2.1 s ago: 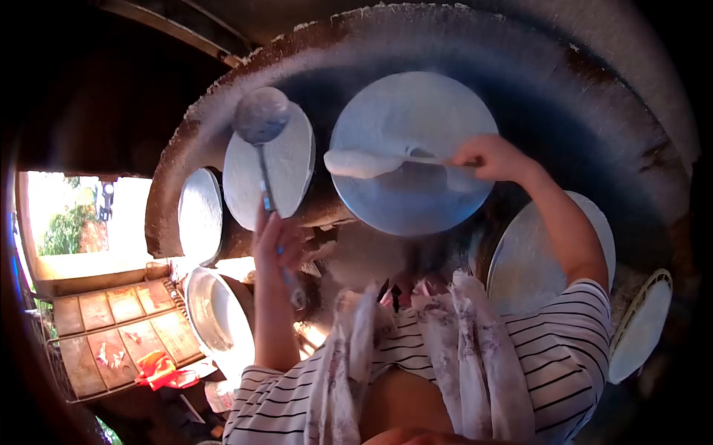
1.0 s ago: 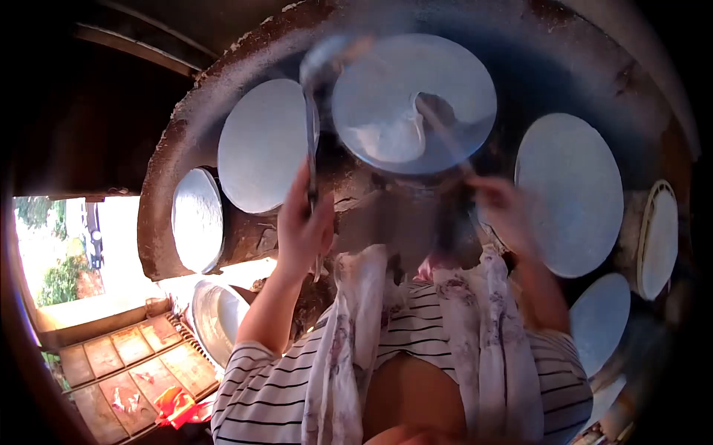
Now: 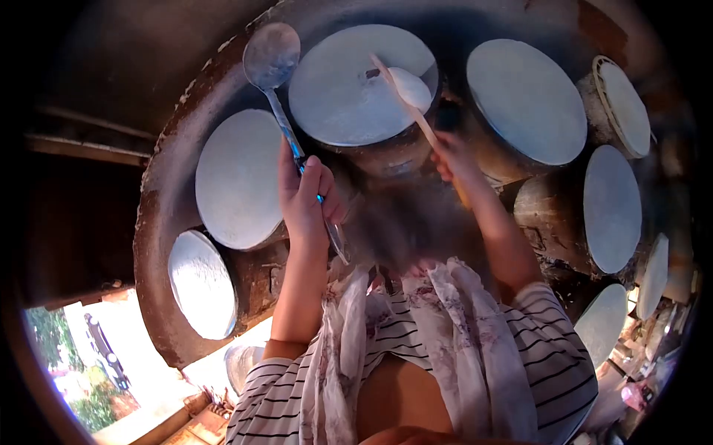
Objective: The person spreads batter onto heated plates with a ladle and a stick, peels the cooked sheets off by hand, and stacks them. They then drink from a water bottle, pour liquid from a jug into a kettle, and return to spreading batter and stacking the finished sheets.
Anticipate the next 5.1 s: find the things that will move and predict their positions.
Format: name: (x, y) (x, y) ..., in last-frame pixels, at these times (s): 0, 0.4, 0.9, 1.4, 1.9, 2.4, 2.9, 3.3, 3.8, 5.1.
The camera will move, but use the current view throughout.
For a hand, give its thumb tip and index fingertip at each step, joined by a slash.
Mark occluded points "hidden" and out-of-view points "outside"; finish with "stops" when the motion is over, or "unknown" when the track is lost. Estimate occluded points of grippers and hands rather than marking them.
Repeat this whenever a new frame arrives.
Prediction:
metal ladle: (287, 131) (381, 58) (388, 29) (371, 59) (406, 76) (198, 332) (272, 373) (219, 366) (219, 366) hidden
flat wooden spreading stick: (419, 120) (431, 92) (451, 77) (422, 90) (420, 93) (390, 151) (248, 275) (207, 237) (198, 230) (225, 102)
thin round cooked sheet: (202, 285) (202, 285) (202, 285) (202, 285) (202, 285) (202, 285) (202, 285) (202, 285) (196, 287) (245, 178)
left hand: (313, 161)/(294, 134) (366, 110)/(346, 87) (357, 68)/(359, 82) (356, 72)/(355, 87) (370, 105)/(371, 124) (225, 349)/(222, 318) (267, 366)/(270, 368) (230, 333)/(212, 330) (204, 320)/(201, 319) (205, 173)/(190, 162)
right hand: (433, 142)/(430, 133) (459, 118)/(453, 113) (472, 112)/(465, 91) (462, 116)/(451, 102) (438, 112)/(433, 93) (435, 178)/(428, 164) (303, 290)/(290, 277) (249, 251)/(242, 239) (234, 252)/(229, 239) (259, 134)/(266, 125)

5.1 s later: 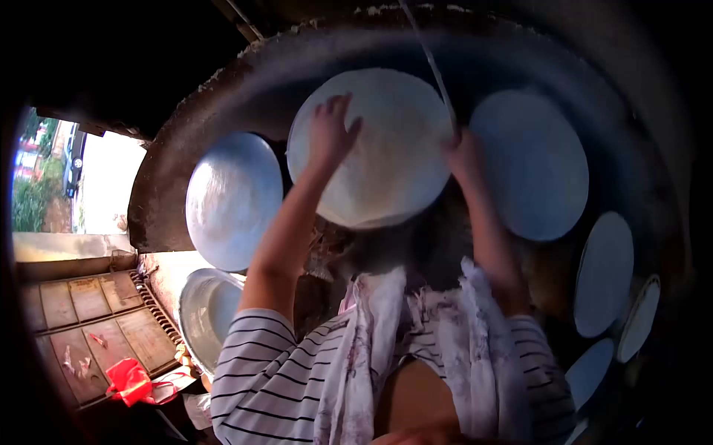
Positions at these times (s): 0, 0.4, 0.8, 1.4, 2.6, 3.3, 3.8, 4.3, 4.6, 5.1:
flat wooden spreading stick: (437, 78) (436, 86) (460, 82) (447, 141) (503, 161) (473, 82) (577, 158) (610, 435) hidden hidden
thin round cooked sheet: (373, 148) (376, 150) (375, 156) (375, 147) (368, 91) (384, 143) (445, 196) (623, 347) (649, 339) (659, 335)
thin round cooked sheet: hidden hidden hidden hidden (382, 104) (384, 143) (454, 195) (623, 346) (650, 342) (659, 338)
left hand: (360, 121)/(352, 96) (328, 95)/(321, 85) (323, 87)/(322, 85) (371, 222)/(379, 205) (332, 72)/(322, 72) (397, 206)/(393, 201) (403, 118)/(392, 92) unknown
right hand: (443, 140)/(453, 138) (457, 155)/(469, 156) (474, 150)/(487, 158) (441, 185)/(451, 189) (479, 217)/(482, 222) (457, 102)/(463, 121) (538, 211)/(552, 221) (599, 417)/(591, 430) (629, 399)/(624, 409) (644, 383)/(642, 387)

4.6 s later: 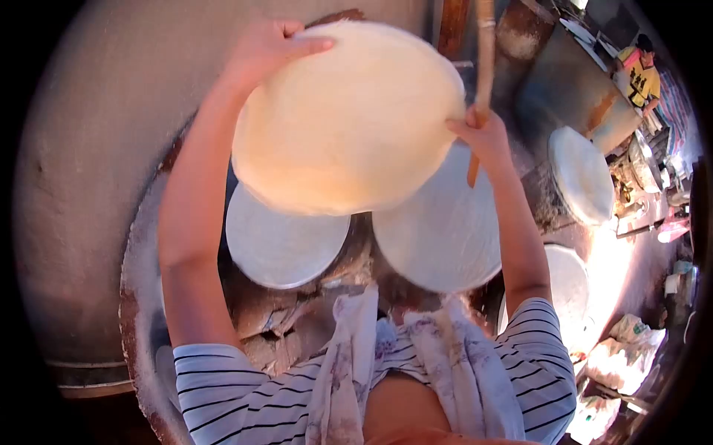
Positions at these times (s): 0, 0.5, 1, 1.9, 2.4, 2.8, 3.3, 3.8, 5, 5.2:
metal ladle: hidden hidden hidden outside outside outside outside hidden outside (171, 435)
flat wooden spreading stick: (483, 83) (494, 41) (465, 69) (251, 328) outside outside outside outside (233, 441) (214, 389)
thin round cooked sheet: (348, 118) (406, 52) (399, 83) stops
thin round cooked sheet: (348, 118) (410, 43) hidden hidden hidden hidden hidden hidden hidden hidden
left hand: (331, 46)/(304, 56) (373, 67)/(372, 64) (359, 133)/(359, 118) outside outside outside outside unknown
right hand: (449, 124)/(473, 128) (470, 59)/(475, 63) (457, 92)/(456, 92) (305, 353)/(299, 356) outside outside outside outside outside/(245, 443) (238, 406)/(228, 394)

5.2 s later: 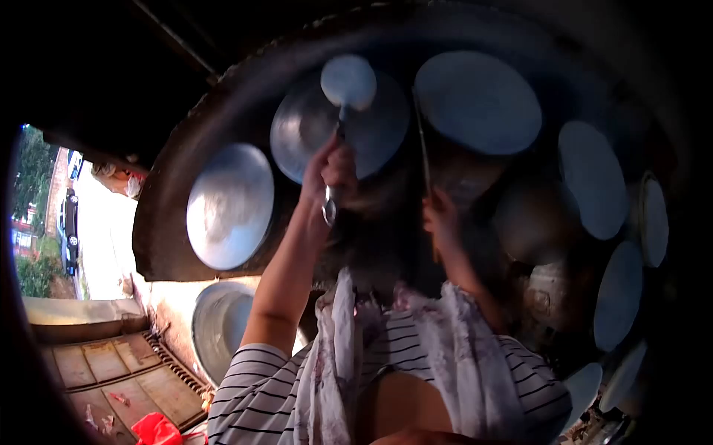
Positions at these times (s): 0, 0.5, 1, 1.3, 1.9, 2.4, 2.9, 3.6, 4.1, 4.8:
metal ladle: (341, 122) (350, 101) (316, 93) (289, 104) (251, 125) (262, 128) (257, 147) (264, 178) (338, 164) (235, 223)
flat wooden spreading stick: (427, 167) (385, 110) (393, 111) (391, 105) (364, 114) (327, 107) (343, 116) (355, 117) (368, 101) (353, 195)
left hand: (334, 135)/(330, 157) (351, 122)/(348, 102) (311, 116)/(312, 96) (288, 131)/(285, 109) (263, 156)/(253, 141) (281, 154)/(263, 147) (285, 174)/(260, 172) (301, 208)/(269, 205) (370, 213)/(339, 198) (273, 257)/(245, 231)
right hand: (424, 209)/(428, 187) (379, 138)/(386, 120) (390, 156)/(390, 141) (395, 152)/(392, 137) (396, 135)/(389, 123) (374, 119)/(360, 115) (393, 108)/(382, 108) (398, 88)/(384, 92) (424, 88)/(412, 88) (362, 219)/(364, 205)

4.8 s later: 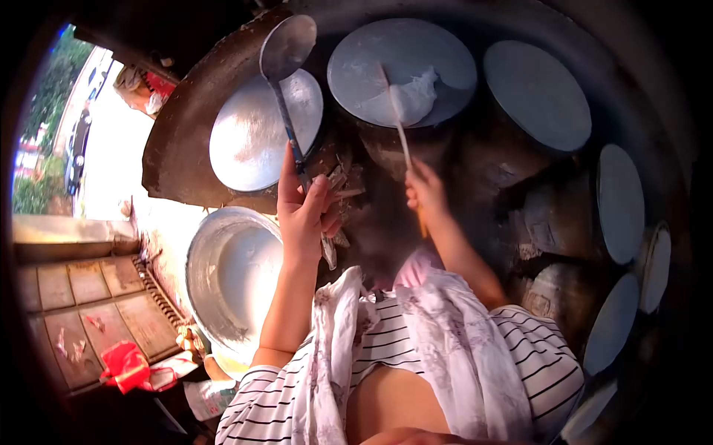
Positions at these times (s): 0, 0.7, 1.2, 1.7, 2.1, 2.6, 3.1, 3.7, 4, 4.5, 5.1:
metal ladle: (290, 128) (403, 91) (411, 83) (411, 120) (319, 88) (278, 114) (254, 106) (208, 131) (178, 155) (177, 155) (170, 156)
flat wooden spreading stick: (403, 145) (447, 97) (474, 109) (426, 123) (433, 150) (327, 131) (299, 99) (283, 105) (257, 106) (252, 116) (261, 87)
left hand: (320, 181)/(290, 146) (419, 122)/(401, 96) (411, 88)/(406, 99) (423, 125)/(420, 139) (306, 91)/(300, 112) (278, 116)/(276, 124) (263, 116)/(256, 104) (214, 142)/(210, 131) (185, 171)/(181, 155) (190, 166)/(181, 156) (192, 160)/(175, 163)
right hand: (407, 172)/(411, 159) (462, 133)/(461, 120) (500, 142)/(495, 130) (442, 163)/(442, 147) (454, 184)/(453, 167) (335, 171)/(334, 148) (318, 131)/(312, 118) (302, 121)/(294, 116) (288, 128)/(279, 125) (287, 123)/(276, 122) (291, 84)/(283, 86)

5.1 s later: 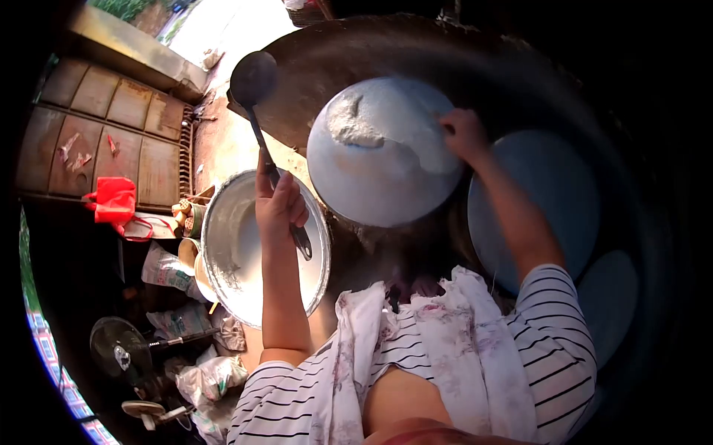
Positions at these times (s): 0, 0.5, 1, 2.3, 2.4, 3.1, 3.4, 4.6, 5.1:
metal ladle: (264, 145) (247, 148) (235, 151) (184, 222) (179, 227) (259, 199) (332, 173) (352, 196) (245, 233)
flat wooden spreading stick: (414, 109) (355, 132) (381, 162) (336, 234) (360, 253) (431, 198) (445, 186) (382, 215) (352, 243)
left hand: (287, 175)/(266, 150) (274, 168)/(250, 154) (268, 176)/(237, 159) (206, 256)/(190, 218) (200, 257)/(183, 222) (277, 248)/(261, 201) (343, 222)/(330, 175) (362, 200)/(357, 204) (245, 243)/(253, 254)
right hand: (445, 135)/(437, 130) (401, 139)/(394, 138) (441, 148)/(434, 146) (335, 253)/(341, 248) (356, 272)/(364, 263) (430, 238)/(432, 225) (449, 215)/(452, 203) (388, 255)/(387, 243) (374, 272)/(368, 256)

